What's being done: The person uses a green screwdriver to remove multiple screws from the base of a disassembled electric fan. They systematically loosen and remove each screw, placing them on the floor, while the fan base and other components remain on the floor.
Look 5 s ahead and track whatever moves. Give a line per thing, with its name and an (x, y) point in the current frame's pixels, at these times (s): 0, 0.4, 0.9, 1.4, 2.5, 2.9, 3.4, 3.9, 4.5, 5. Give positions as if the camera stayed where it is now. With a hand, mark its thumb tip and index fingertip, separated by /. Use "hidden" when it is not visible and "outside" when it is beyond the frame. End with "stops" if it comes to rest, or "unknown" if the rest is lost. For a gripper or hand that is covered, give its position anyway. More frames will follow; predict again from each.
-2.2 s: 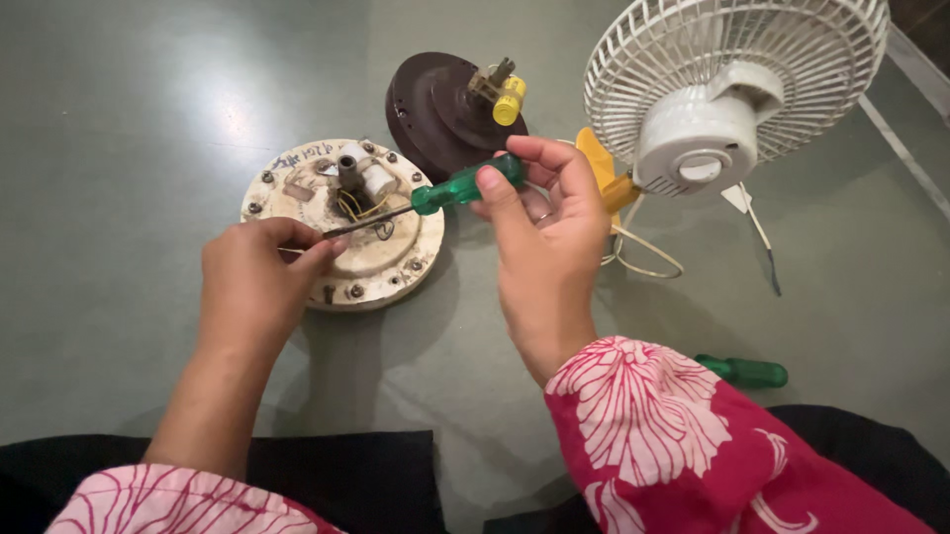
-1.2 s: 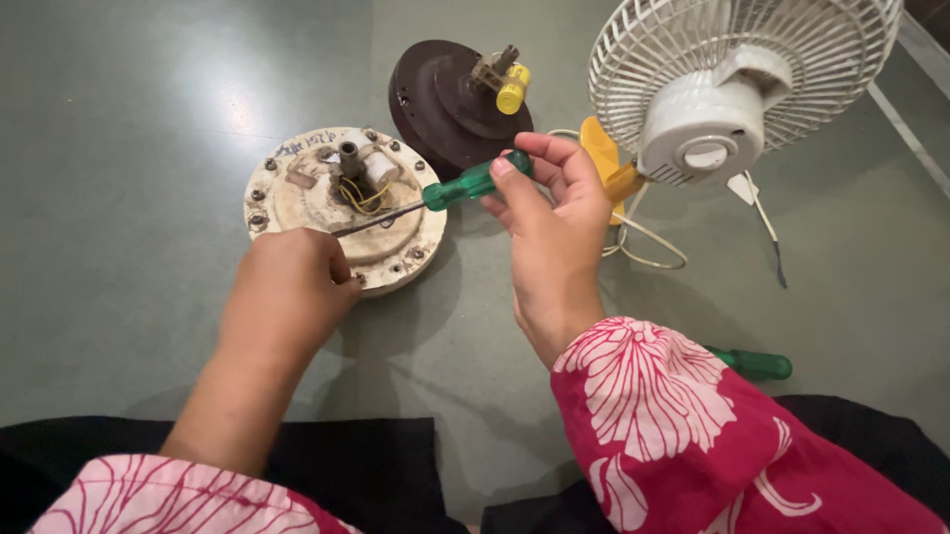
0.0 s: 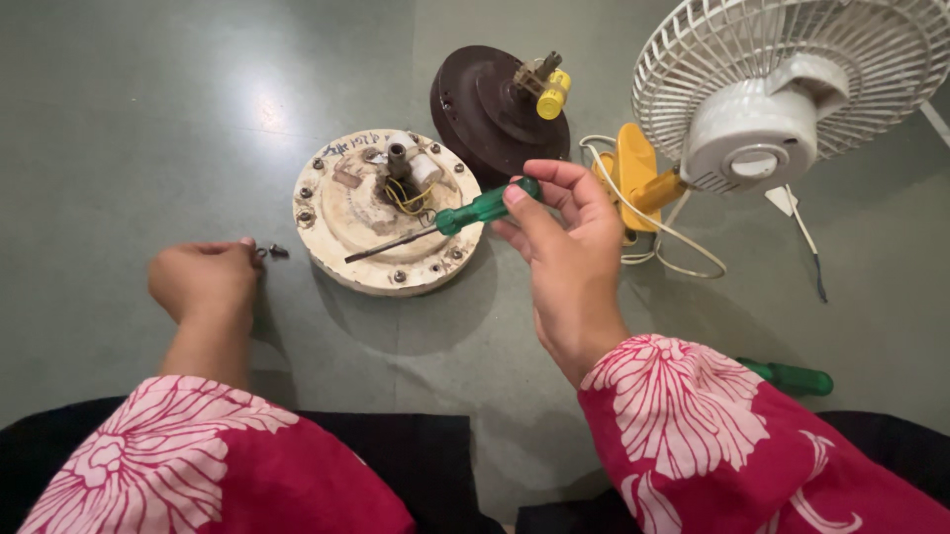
green-handled flat screwdriver: (457, 220) (468, 208) (518, 222) (506, 209) (488, 221) (485, 223) (500, 218) (498, 214) (488, 218) (477, 222)
left hand: (247, 241)/(247, 259) (242, 209)/(250, 220) (437, 289)/(438, 269) (436, 265)/(433, 260) (430, 297)/(420, 274) (431, 288)/(422, 270) (421, 279)/(420, 273) (421, 277)/(419, 267) (409, 282)/(414, 270) (408, 285)/(416, 270)
right hand: (516, 192)/(529, 169) (527, 182)/(542, 159) (549, 169)/(561, 143) (529, 159)/(551, 125) (495, 188)/(519, 151) (492, 199)/(515, 157) (524, 177)/(547, 136) (524, 178)/(545, 133) (516, 185)/(527, 148) (506, 193)/(519, 157)

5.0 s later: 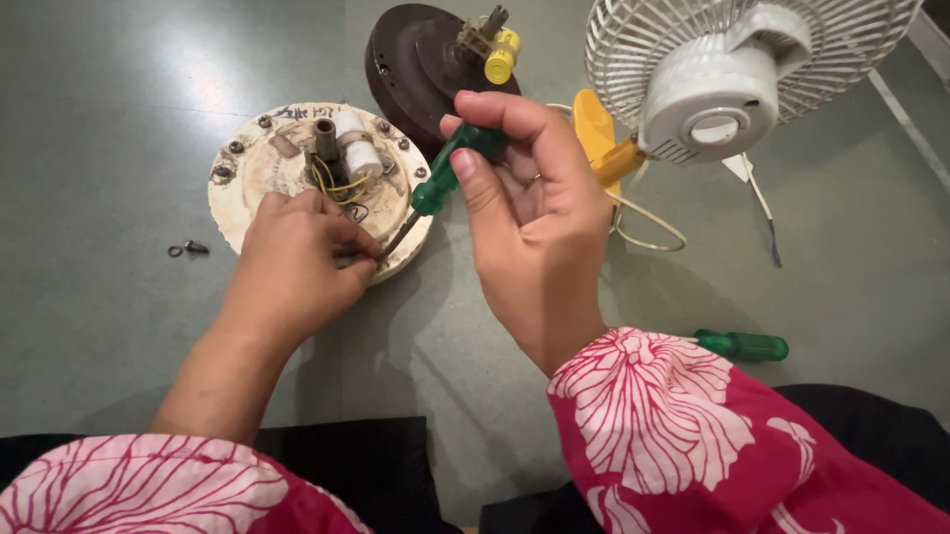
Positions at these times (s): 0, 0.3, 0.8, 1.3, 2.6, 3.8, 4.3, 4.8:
green-handled flat screwdriver: (430, 193) (423, 196) (412, 199) (414, 197) (421, 207) (416, 206) (405, 209) (437, 195)
left hand: (365, 267)/(373, 251) (365, 266)/(371, 249) (378, 274)/(371, 250) (379, 272)/(381, 253) (375, 273)/(382, 256) (369, 206)/(316, 160) (372, 205)/(321, 152) (382, 225)/(264, 110)
right hand: (462, 158)/(475, 117) (450, 168)/(464, 124) (424, 186)/(437, 117) (423, 176)/(433, 123) (404, 215)/(428, 153) (387, 217)/(414, 126) (373, 221)/(404, 149) (457, 156)/(453, 121)

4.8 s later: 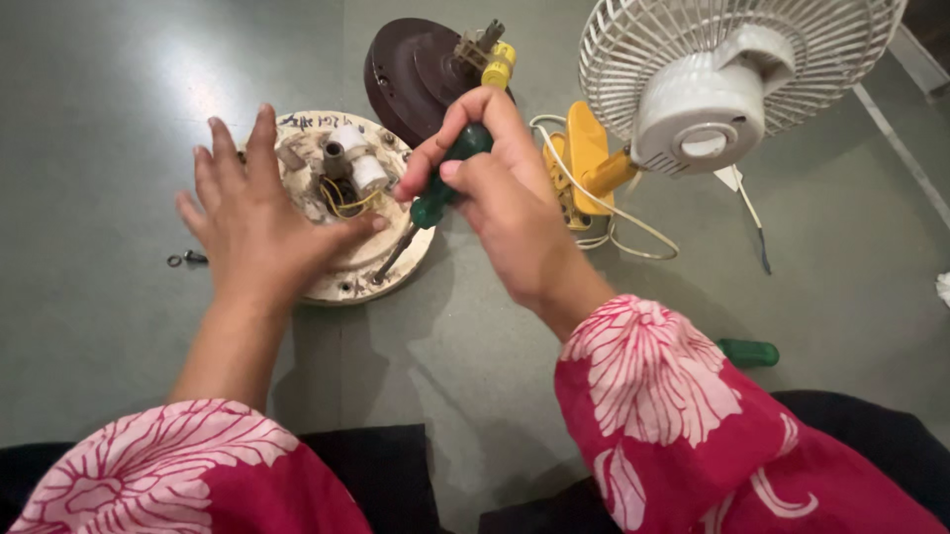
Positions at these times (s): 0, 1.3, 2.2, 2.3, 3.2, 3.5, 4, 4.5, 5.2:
green-handled flat screwdriver: (430, 205) (476, 224) (430, 212) (433, 208) (423, 213) (434, 212) (481, 217) (478, 222) (492, 212)
left hand: (375, 231)/(258, 115) (384, 218)/(250, 151) (383, 223)/(253, 144) (380, 225)/(253, 144) (380, 279)/(361, 259) (379, 274)/(368, 268) (370, 276)/(362, 264) (367, 268)/(378, 257) (390, 277)/(376, 250)
right hand: (451, 167)/(447, 133) (535, 154)/(526, 163) (475, 134)/(450, 152) (482, 134)/(456, 142) (382, 161)/(456, 185) (407, 144)/(477, 180) (502, 160)/(526, 180) (490, 166)/(513, 182) (520, 170)/(525, 179)

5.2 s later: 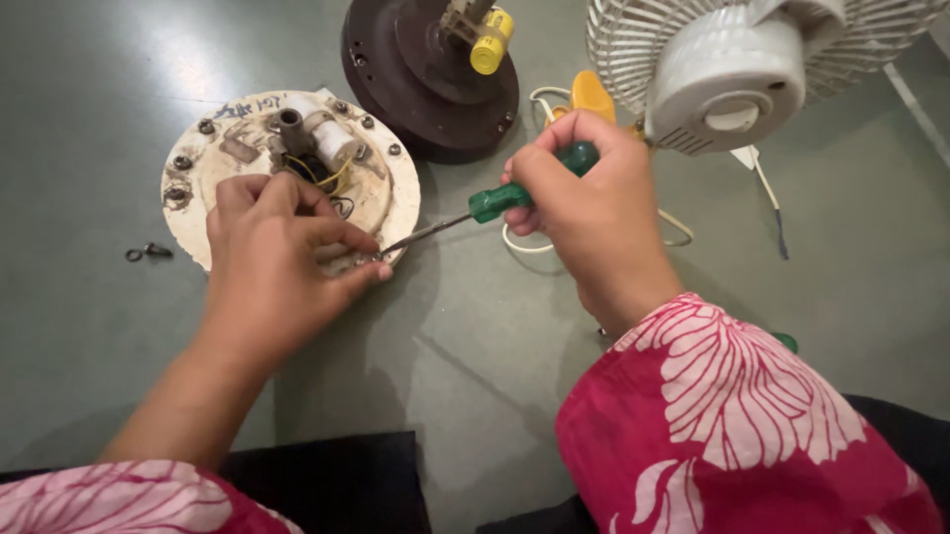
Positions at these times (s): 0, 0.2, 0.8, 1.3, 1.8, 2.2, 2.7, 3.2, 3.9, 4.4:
green-handled flat screwdriver: (493, 202) (493, 202) (488, 200) (477, 213) (459, 199) (424, 218) (422, 218) (409, 217) (420, 218) (415, 203)
left hand: (382, 276)/(366, 246) (375, 267)/(368, 246) (369, 265)/(374, 249) (379, 269)/(379, 253) (371, 274)/(374, 257) (366, 300)/(369, 264) (375, 298)/(376, 262) (378, 293)/(366, 261) (373, 288)/(368, 259) (377, 282)/(369, 259)
right hand: (524, 152)/(531, 163) (527, 150)/(534, 161) (509, 160)/(547, 144) (497, 210)/(532, 162) (462, 189)/(468, 148) (400, 218)/(430, 176) (394, 199)/(448, 169) (375, 223)/(393, 173) (379, 203)/(455, 205) (419, 165)/(401, 130)

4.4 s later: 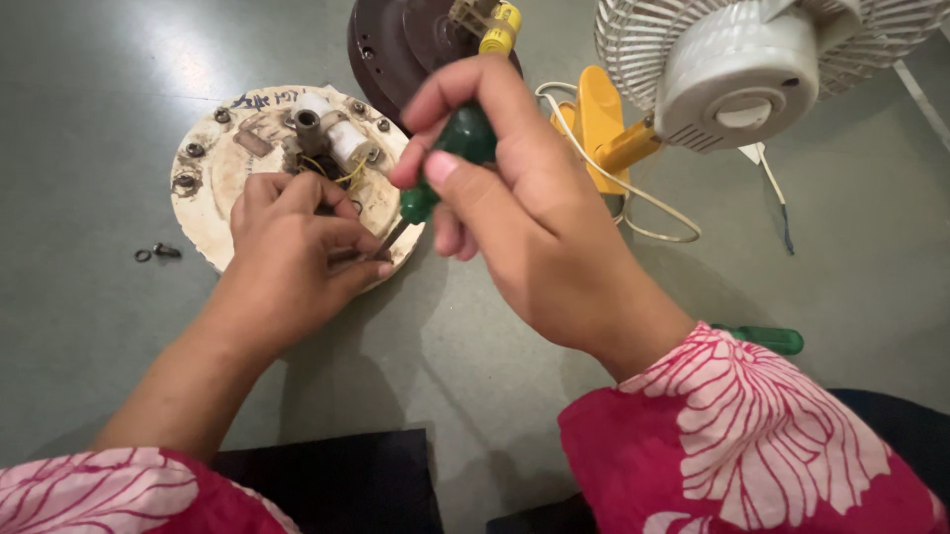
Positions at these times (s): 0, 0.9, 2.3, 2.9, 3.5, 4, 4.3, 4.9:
green-handled flat screwdriver: (425, 194) (501, 165) (501, 162) (494, 167) (480, 178) (440, 188) (430, 191) (415, 198)
left hand: (381, 278)/(373, 255) (377, 267)/(372, 251) (371, 250)/(338, 213) (367, 257)/(338, 200) (359, 252)/(229, 191) (311, 257)/(180, 196) (301, 265)/(180, 212) (303, 266)/(179, 209)
right hand: (429, 154)/(410, 119) (563, 89)/(571, 77) (554, 84)/(549, 90) (544, 89)/(540, 92) (518, 103)/(518, 107) (478, 122)/(476, 124) (466, 127)/(464, 127) (449, 139)/(448, 139)

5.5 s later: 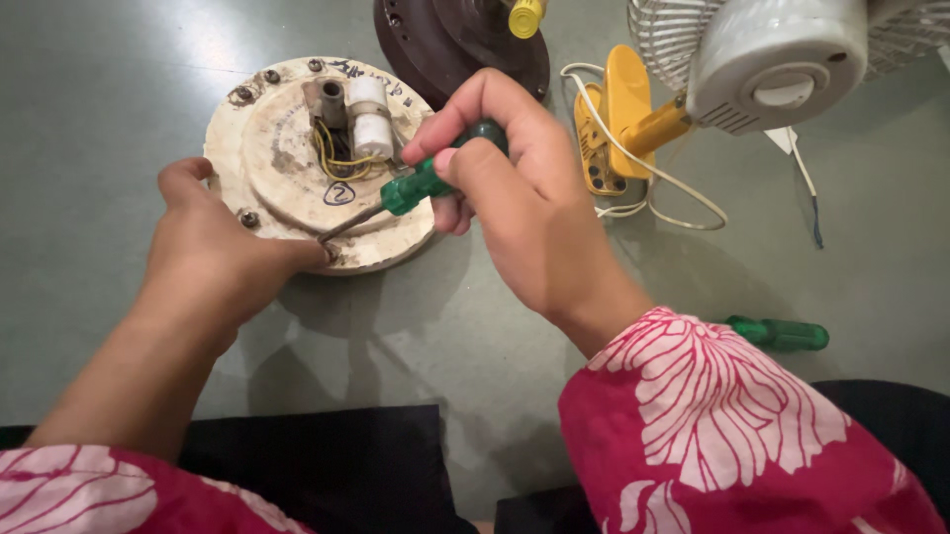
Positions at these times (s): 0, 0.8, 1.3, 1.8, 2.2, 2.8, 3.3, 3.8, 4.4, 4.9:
green-handled flat screwdriver: (411, 188) (417, 189) (419, 187) (400, 188) (384, 187) (348, 210) (375, 192) (374, 198) (389, 199) (391, 192)
round white fan motor base: (327, 165) (325, 164) (324, 165) (322, 165) (322, 162) (308, 161) (314, 156) (311, 166) stops
left hand: (320, 255)/(188, 168) (316, 260)/(194, 159) (312, 257)/(193, 156) (313, 262)/(192, 154) (315, 260)/(196, 152) (315, 267)/(226, 217) (322, 266)/(286, 225) (310, 268)/(244, 256) (319, 261)/(255, 244) (317, 260)/(266, 237)
right hand: (449, 153)/(438, 146) (462, 145)/(450, 141) (468, 137)/(457, 133) (426, 162)/(421, 117) (406, 167)/(389, 134) (341, 213)/(352, 158) (345, 156)/(392, 148) (383, 177)/(390, 148) (412, 161)/(401, 139) (421, 168)/(407, 136)

